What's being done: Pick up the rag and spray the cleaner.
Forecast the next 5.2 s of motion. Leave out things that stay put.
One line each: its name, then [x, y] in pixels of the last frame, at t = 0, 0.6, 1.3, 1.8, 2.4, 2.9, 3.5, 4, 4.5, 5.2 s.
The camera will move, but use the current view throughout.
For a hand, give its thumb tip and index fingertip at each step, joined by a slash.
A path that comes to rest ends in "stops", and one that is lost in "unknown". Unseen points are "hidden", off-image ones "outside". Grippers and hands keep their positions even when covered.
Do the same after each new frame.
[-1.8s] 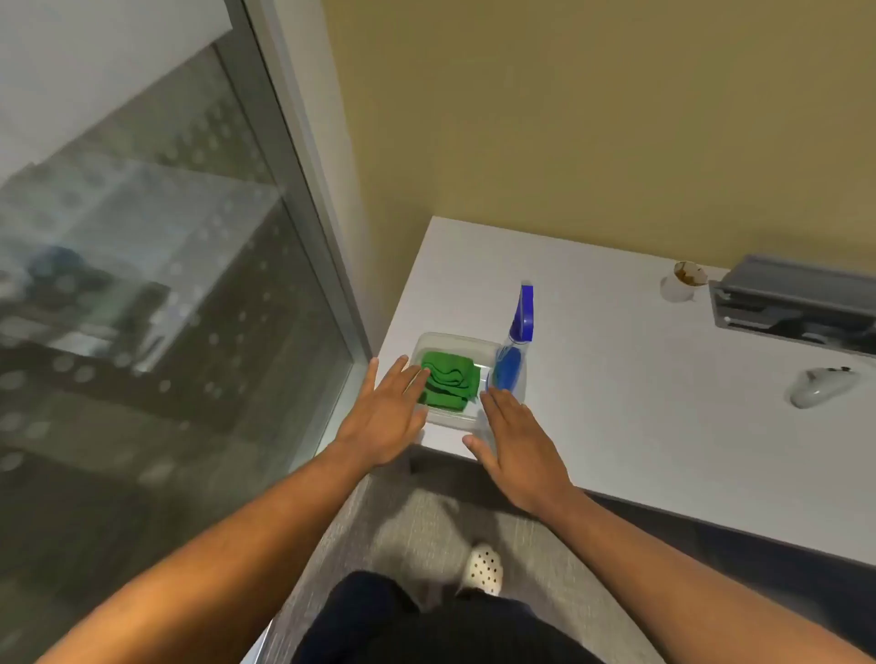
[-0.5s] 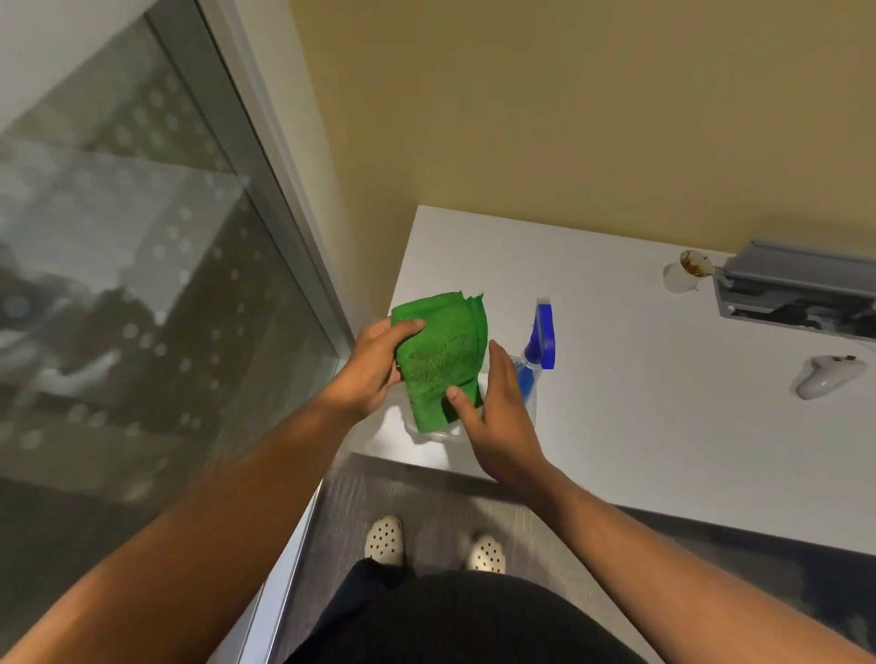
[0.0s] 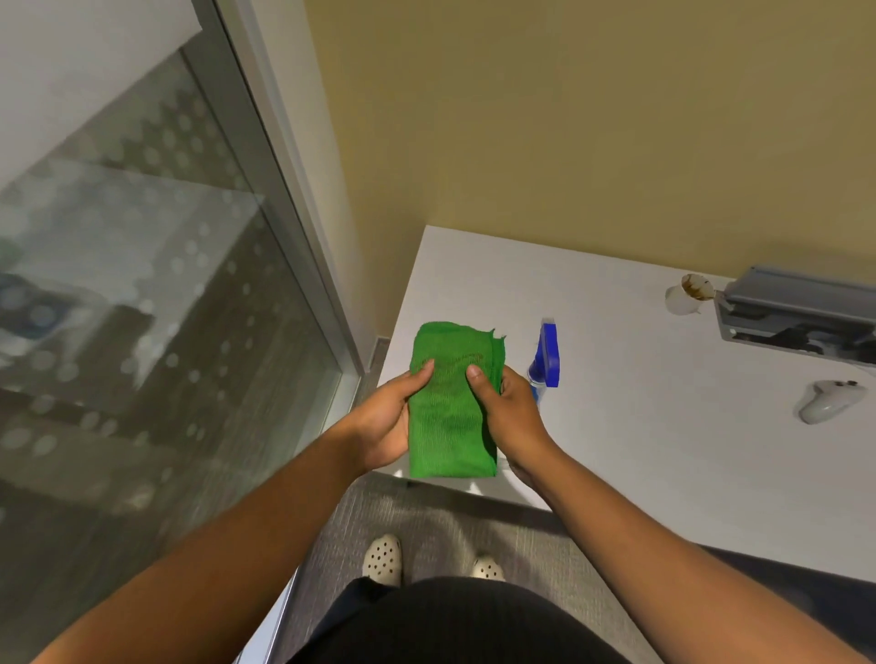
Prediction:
green cloth rag: [453, 400] [443, 389] [448, 326] [469, 307] [474, 329] [475, 340] [471, 336] [472, 345] stops
blue spray bottle: [542, 371] [526, 389] [531, 375] [517, 443] [529, 449] [549, 453] [521, 466] [544, 482] [528, 501] [526, 512]
left hand: [435, 369]/[459, 373] [410, 354]/[444, 359] [419, 291]/[449, 294] [446, 297]/[473, 292] [450, 307]/[475, 302] [446, 307]/[472, 304] [445, 314]/[473, 313] [441, 308]/[472, 308] [442, 308]/[475, 310] [445, 313]/[478, 318]
right hand: [471, 366]/[459, 365] [506, 376]/[546, 341] [501, 302]/[514, 337] [459, 327]/[482, 370] [481, 334]/[505, 379] [506, 334]/[532, 383] [462, 354]/[494, 395] [494, 366]/[521, 413] [473, 389]/[498, 431] [469, 404]/[487, 440]

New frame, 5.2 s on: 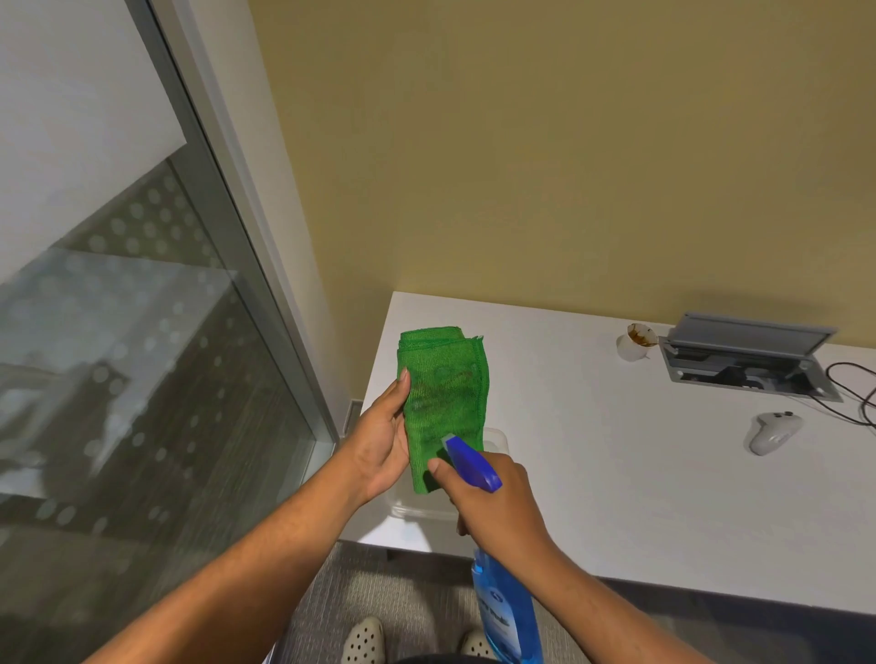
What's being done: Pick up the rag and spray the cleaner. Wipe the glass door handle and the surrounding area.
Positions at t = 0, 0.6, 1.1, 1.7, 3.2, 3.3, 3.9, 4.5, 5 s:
green cloth rag: [442, 404] [389, 419] [380, 427] [403, 421] [123, 630] outside outside hidden hidden
blue spray bottle: [497, 564] [506, 447] [481, 449] [490, 449] [466, 570] [466, 570] hidden hidden hidden
left hand: [408, 374]/[440, 376] [347, 392]/[381, 389] [336, 401]/[372, 398] [359, 386]/[400, 389] outside/[64, 603] outside unknown
right hand: [435, 459]/[454, 493] [487, 394]/[498, 398] [460, 413]/[473, 408] [476, 453]/[510, 389] [142, 558]/[154, 552] [55, 642]/[98, 615] unknown

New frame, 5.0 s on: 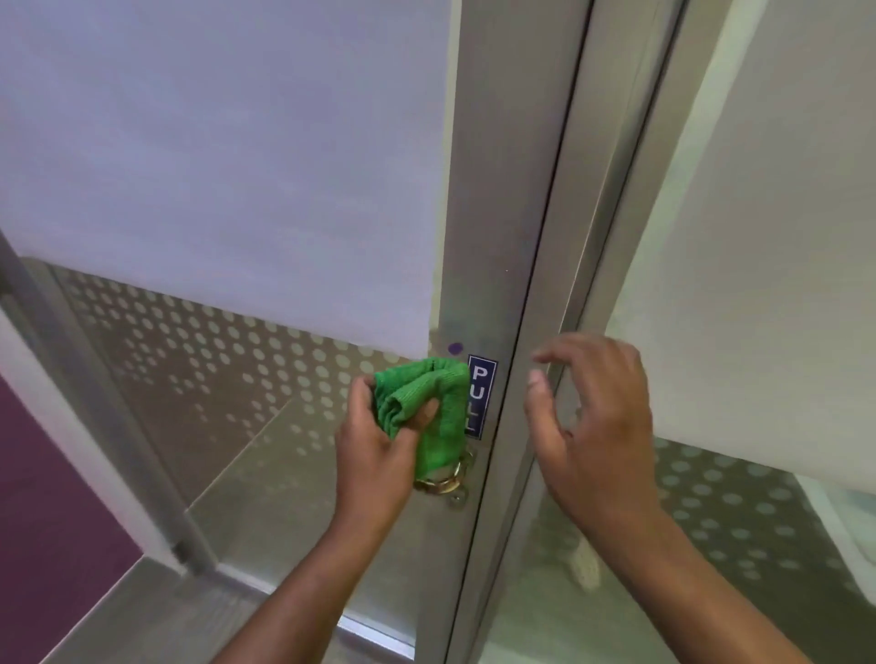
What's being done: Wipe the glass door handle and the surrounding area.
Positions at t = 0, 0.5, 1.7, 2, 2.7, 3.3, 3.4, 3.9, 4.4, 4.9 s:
green cloth rag: [427, 411] [440, 415] [456, 373] [444, 407] [451, 383] [448, 399] [445, 403] [452, 394] [449, 386] [449, 384]
left hand: [434, 403]/[404, 390] [429, 416]/[417, 400] [451, 360]/[436, 357] [442, 391]/[429, 383] [452, 364]/[431, 362] [448, 372]/[430, 376] [448, 376]/[431, 380] [456, 352]/[442, 359] [451, 355]/[436, 360] [449, 355]/[436, 360]
right hand: [539, 376]/[538, 366] [522, 273]/[518, 264] [521, 277]/[520, 267] [523, 277]/[520, 270] [509, 323]/[493, 259] stops

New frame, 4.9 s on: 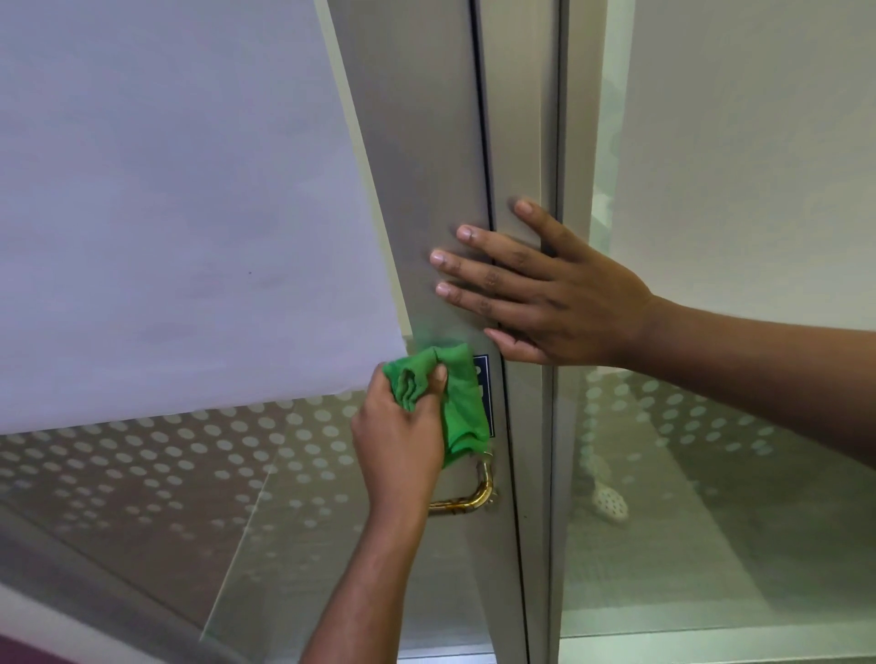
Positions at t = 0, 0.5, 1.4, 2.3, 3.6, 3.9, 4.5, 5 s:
green cloth rag: [449, 397] [452, 397] [455, 451] [450, 433] [461, 515] [457, 491] [457, 503] [459, 504]
left hand: [437, 368]/[425, 377] [443, 369]/[429, 382] [447, 410]/[434, 416] [444, 402]/[428, 412] [485, 530]/[461, 478] [507, 504]/[496, 468] [495, 518]/[472, 481] [487, 520]/[469, 487]
right hand: [491, 309]/[450, 254] [490, 306]/[449, 252] [489, 306]/[450, 253] [489, 307]/[448, 254] [490, 309]/[450, 257] [493, 312]/[450, 259] [496, 346]/[451, 298] [503, 367]/[452, 324]

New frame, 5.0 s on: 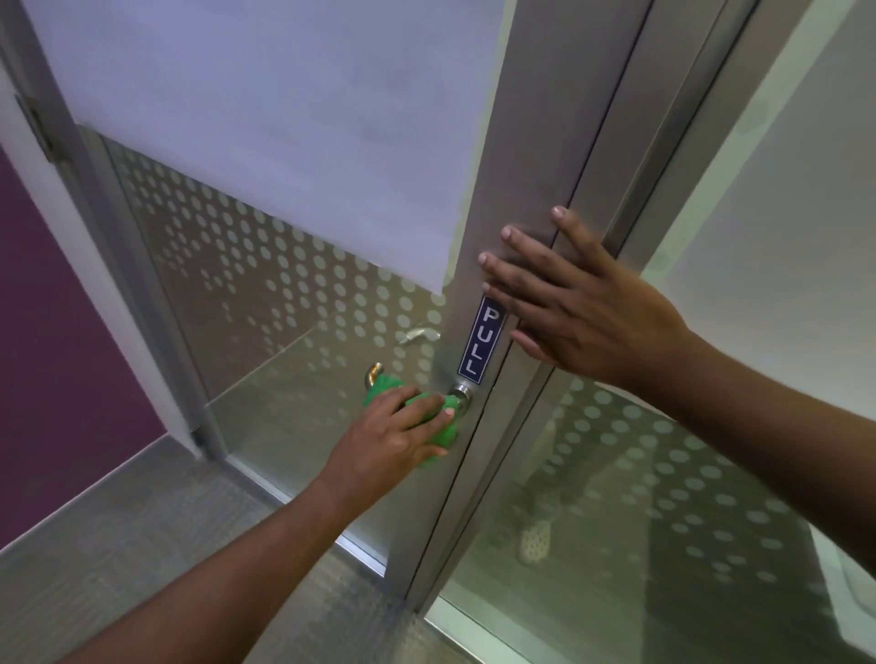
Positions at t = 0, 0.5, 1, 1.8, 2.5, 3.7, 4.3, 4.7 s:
green cloth rag: [418, 413] [405, 409] [391, 418] [435, 427] [399, 412] [395, 401] [407, 410] [369, 393]
left hand: [431, 439]/[434, 408] [452, 443]/[457, 407] [454, 434]/[453, 400] [430, 419]/[409, 389] [380, 376]/[362, 379] [389, 355]/[369, 362] [381, 359]/[375, 354] [357, 380]/[373, 379]

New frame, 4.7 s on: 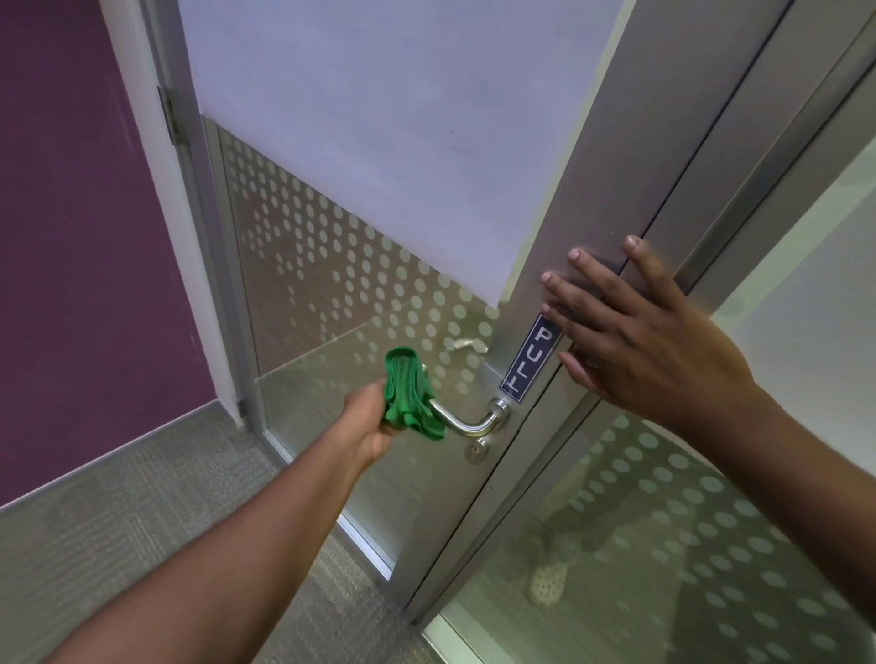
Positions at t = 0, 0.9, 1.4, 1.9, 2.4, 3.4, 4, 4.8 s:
green cloth rag: [409, 393] [427, 382] [428, 390] [447, 416] [472, 443] [420, 384] [436, 394] [462, 438]
left hand: [400, 379]/[415, 381] [425, 361]/[417, 366] [427, 369]/[415, 380] [435, 390]/[423, 405] [460, 429]/[461, 434] [414, 369]/[395, 375] [415, 403]/[424, 364] [457, 454]/[476, 453]

